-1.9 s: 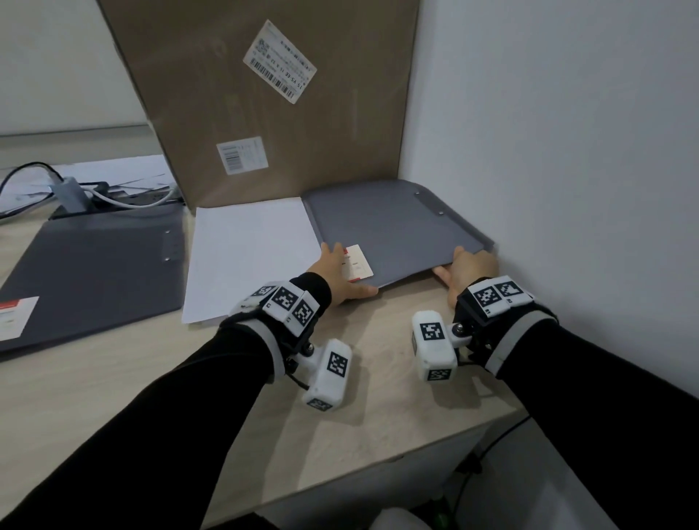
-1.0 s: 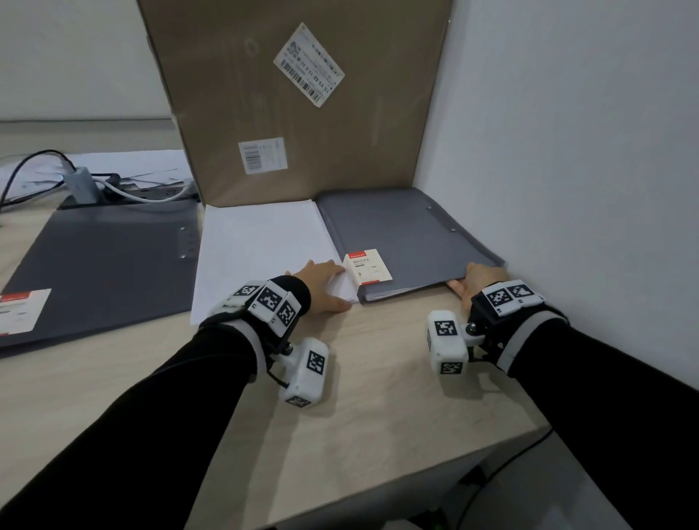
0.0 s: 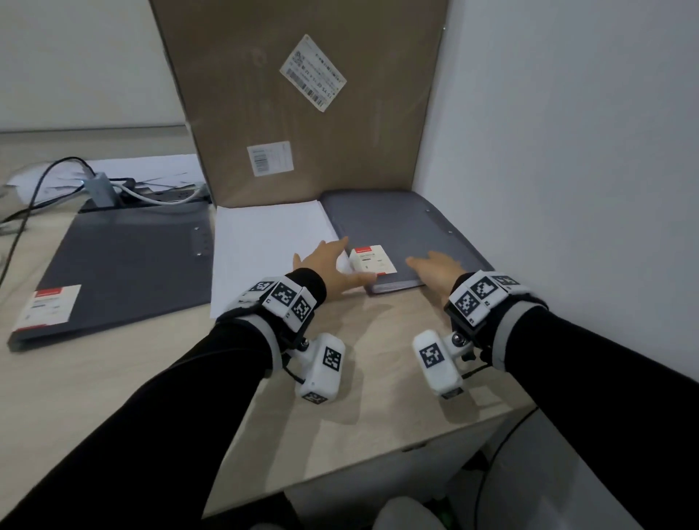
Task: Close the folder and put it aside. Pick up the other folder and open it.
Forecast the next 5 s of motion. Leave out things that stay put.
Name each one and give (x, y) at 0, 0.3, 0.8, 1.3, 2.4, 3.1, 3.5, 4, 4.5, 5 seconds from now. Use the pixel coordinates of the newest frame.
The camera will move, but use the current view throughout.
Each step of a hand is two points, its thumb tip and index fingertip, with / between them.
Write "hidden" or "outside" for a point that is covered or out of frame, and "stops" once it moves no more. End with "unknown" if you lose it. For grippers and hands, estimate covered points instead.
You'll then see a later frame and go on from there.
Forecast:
gray folder with label: (126, 264) (126, 264) (146, 258) (97, 249) (474, 382) (485, 524) (319, 432) (392, 414) (403, 426) (394, 431)
left hand: (373, 272)/(346, 236) (201, 267)/(199, 254) (60, 311)/(28, 320) outside (421, 515)/(382, 432) (611, 480)/(553, 423) outside outside/(113, 473) outside/(172, 434) (174, 407)/(170, 391)
right hand: (412, 259)/(425, 259) (327, 249)/(304, 245) (167, 321)/(171, 305) (150, 284)/(162, 278) (592, 473)/(574, 433) outside/(515, 383) (323, 486)/(312, 425) outside/(250, 417) outside/(256, 417) (305, 463)/(317, 379)

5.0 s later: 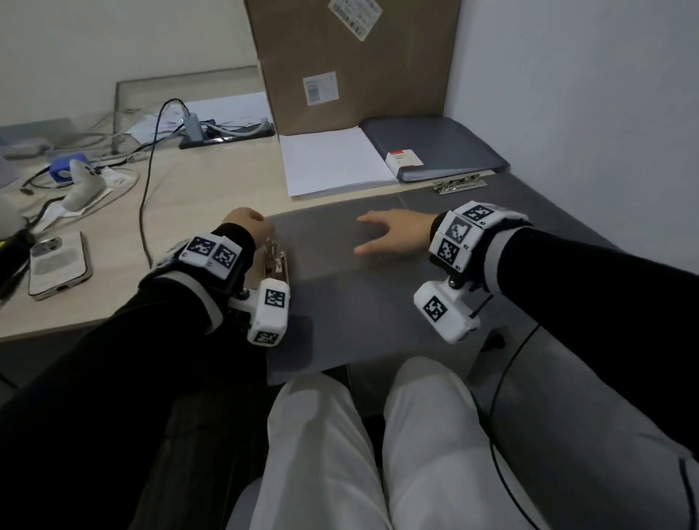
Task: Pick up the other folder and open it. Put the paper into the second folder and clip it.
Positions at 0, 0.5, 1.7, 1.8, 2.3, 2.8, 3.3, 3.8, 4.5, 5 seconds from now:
gray folder with label: (421, 279) (406, 299) (396, 307) (387, 306) (376, 304) stops
stack of white paper: (333, 161) (333, 161) (333, 161) (333, 161) (333, 161) (335, 150) (334, 153) (333, 148) (311, 112) (327, 107)
left hand: (274, 224)/(268, 225) (403, 227)/(396, 212) (397, 247)/(391, 217) (392, 248)/(387, 216) (316, 178)/(313, 173) (312, 160)/(304, 176) (305, 166)/(296, 177) (313, 156)/(307, 170) (265, 175)/(265, 162) (294, 142)/(295, 126)
right hand: (357, 249)/(363, 216) (417, 242)/(417, 215) (485, 172)/(482, 180) (482, 187)/(485, 191) (381, 171)/(386, 162) (352, 183)/(374, 170) (358, 180)/(374, 170) (358, 179)/(373, 169) (359, 105)/(365, 126) (373, 126)/(369, 114)

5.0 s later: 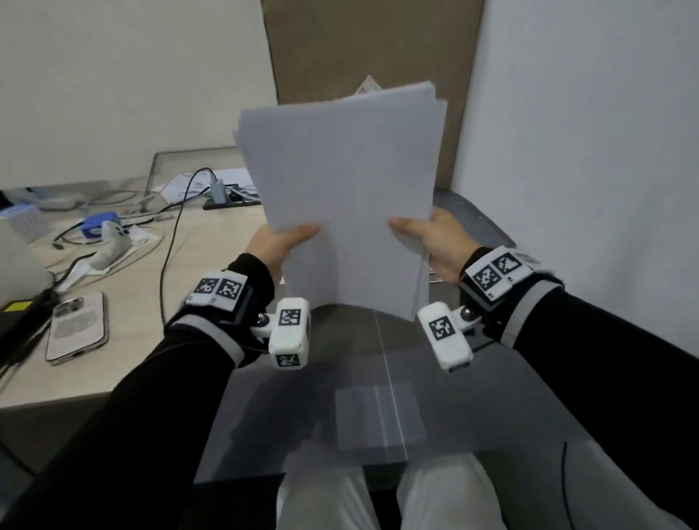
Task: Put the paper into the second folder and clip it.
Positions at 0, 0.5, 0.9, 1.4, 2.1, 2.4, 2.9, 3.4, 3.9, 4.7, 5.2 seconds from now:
gray folder with label: (388, 377) (388, 377) (388, 377) (388, 377) (426, 298) (425, 303) (427, 305) (431, 344) stops
stack of white paper: (347, 202) (356, 212) (357, 260) (372, 299) (324, 321) (324, 333) (327, 338) (350, 340) (346, 347) stops
left hand: (315, 231)/(317, 217) (332, 251)/(329, 252) (316, 273)/(315, 284) (286, 309)/(292, 302) (253, 326)/(256, 330) (266, 341)/(275, 315) (288, 348)/(287, 318) (297, 355)/(291, 328) (286, 327)/(263, 301) (259, 334)/(276, 334) (273, 365)/(268, 320)
right hand: (389, 221)/(386, 210) (385, 267)/(386, 254) (400, 287)/(404, 289) (422, 310)/(421, 315) (380, 342)/(375, 344) (381, 351)/(386, 352) (383, 359)/(389, 360) (378, 331)/(422, 294) (313, 391)/(320, 314) (310, 394)/(318, 316) (309, 384)/(320, 315)

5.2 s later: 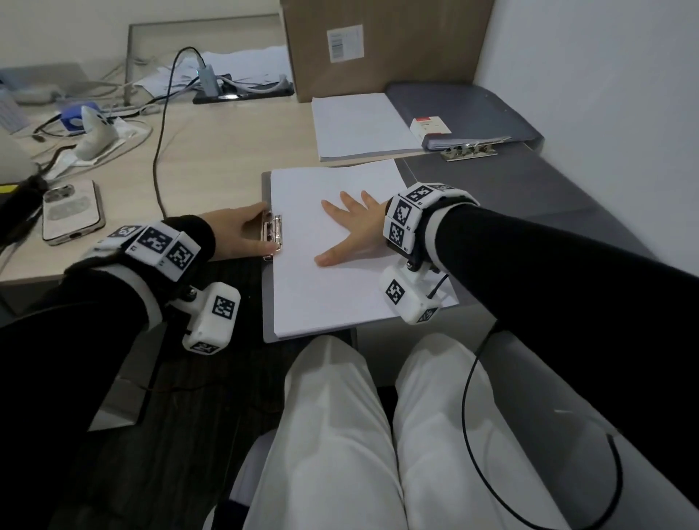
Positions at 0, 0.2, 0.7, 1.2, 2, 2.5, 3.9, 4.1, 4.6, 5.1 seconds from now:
gray folder with label: (437, 235) (437, 235) (437, 235) (437, 235) (437, 235) (437, 235) (431, 280) (389, 280) (364, 276) (350, 225)
stack of white paper: (349, 246) (350, 246) (352, 270) (352, 270) (352, 270) (352, 270) (319, 276) (281, 274) (281, 264) (255, 224)
stack of white paper: (362, 126) (362, 126) (362, 126) (360, 113) (357, 98) (327, 67) (392, 189) (355, 190) (391, 172) (439, 239)
left hand: (278, 246)/(271, 204) (281, 243)/(271, 206) (311, 150)/(304, 155) (335, 125)/(321, 133) (325, 118)/(325, 111) (284, 116)/(278, 99) (326, 213)/(317, 200) (288, 202)/(285, 192) (316, 159)/(320, 178) (352, 212)/(350, 213)
right hand: (316, 261)/(326, 200) (318, 244)/(328, 201) (382, 145)/(386, 139) (388, 149)/(392, 148) (405, 131)/(406, 125) (375, 84)/(370, 95) (450, 199)/(448, 204) (414, 201)/(409, 205) (438, 196)/(439, 202) (498, 233)/(498, 247)

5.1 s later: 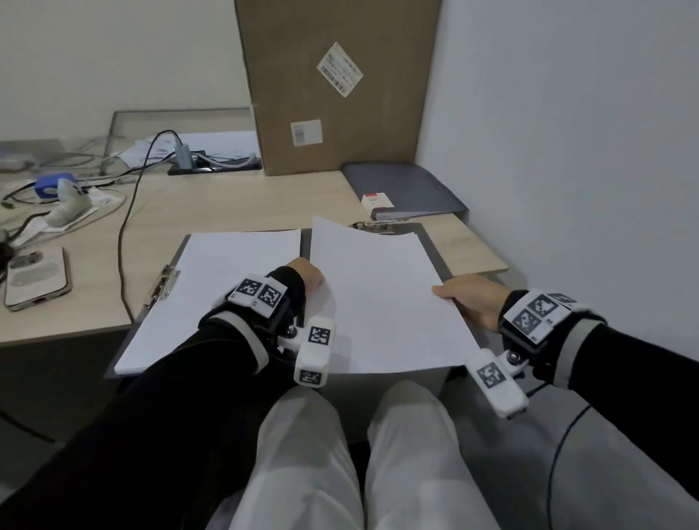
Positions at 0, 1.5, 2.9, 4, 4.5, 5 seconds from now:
stack of white paper: (382, 297) (394, 282) (394, 285) (392, 281) (391, 298) (383, 298)
left hand: (307, 275)/(307, 275) (349, 274)/(324, 266) (363, 354)/(338, 282) (368, 239)/(354, 217) (393, 220)/(397, 208) (397, 197)/(394, 198)
right hand: (430, 291)/(430, 303) (448, 271)/(458, 256) (441, 280)/(456, 263) (407, 239)/(422, 217) (387, 244)/(410, 222) (384, 249)/(408, 225)

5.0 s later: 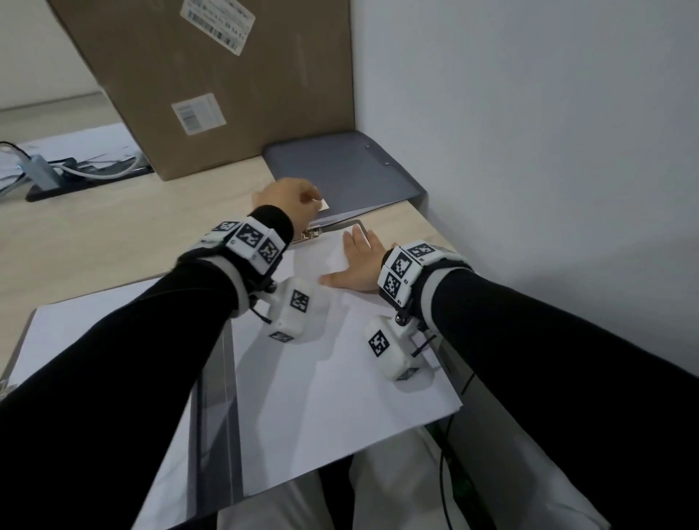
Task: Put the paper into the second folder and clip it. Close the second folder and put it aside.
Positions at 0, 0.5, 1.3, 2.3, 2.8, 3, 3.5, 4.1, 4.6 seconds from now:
gray folder with label: (216, 366) (216, 366) (216, 366) (216, 366) (216, 366) (214, 370) (165, 424) (309, 335) (316, 348)
stack of white paper: (82, 328) (82, 328) (82, 328) (82, 328) (82, 328) (82, 328) (103, 345) (341, 355) hidden
stack of white paper: (328, 350) (333, 346) (337, 339) (333, 338) (326, 297) (326, 297) (326, 297) (385, 373) hidden
left hand: (324, 203)/(324, 202) (265, 238)/(252, 241) (256, 237)/(252, 230) (213, 265)/(210, 248) outside outside outside (225, 346)/(230, 338) (234, 377)/(240, 391)
right hand: (320, 279)/(350, 232) (323, 279)/(350, 232) (322, 278)/(350, 232) (311, 273)/(335, 212) (163, 398)/(190, 315) (160, 397)/(188, 315) (97, 367)/(154, 307) (384, 274)/(359, 269) (415, 340)/(393, 324)

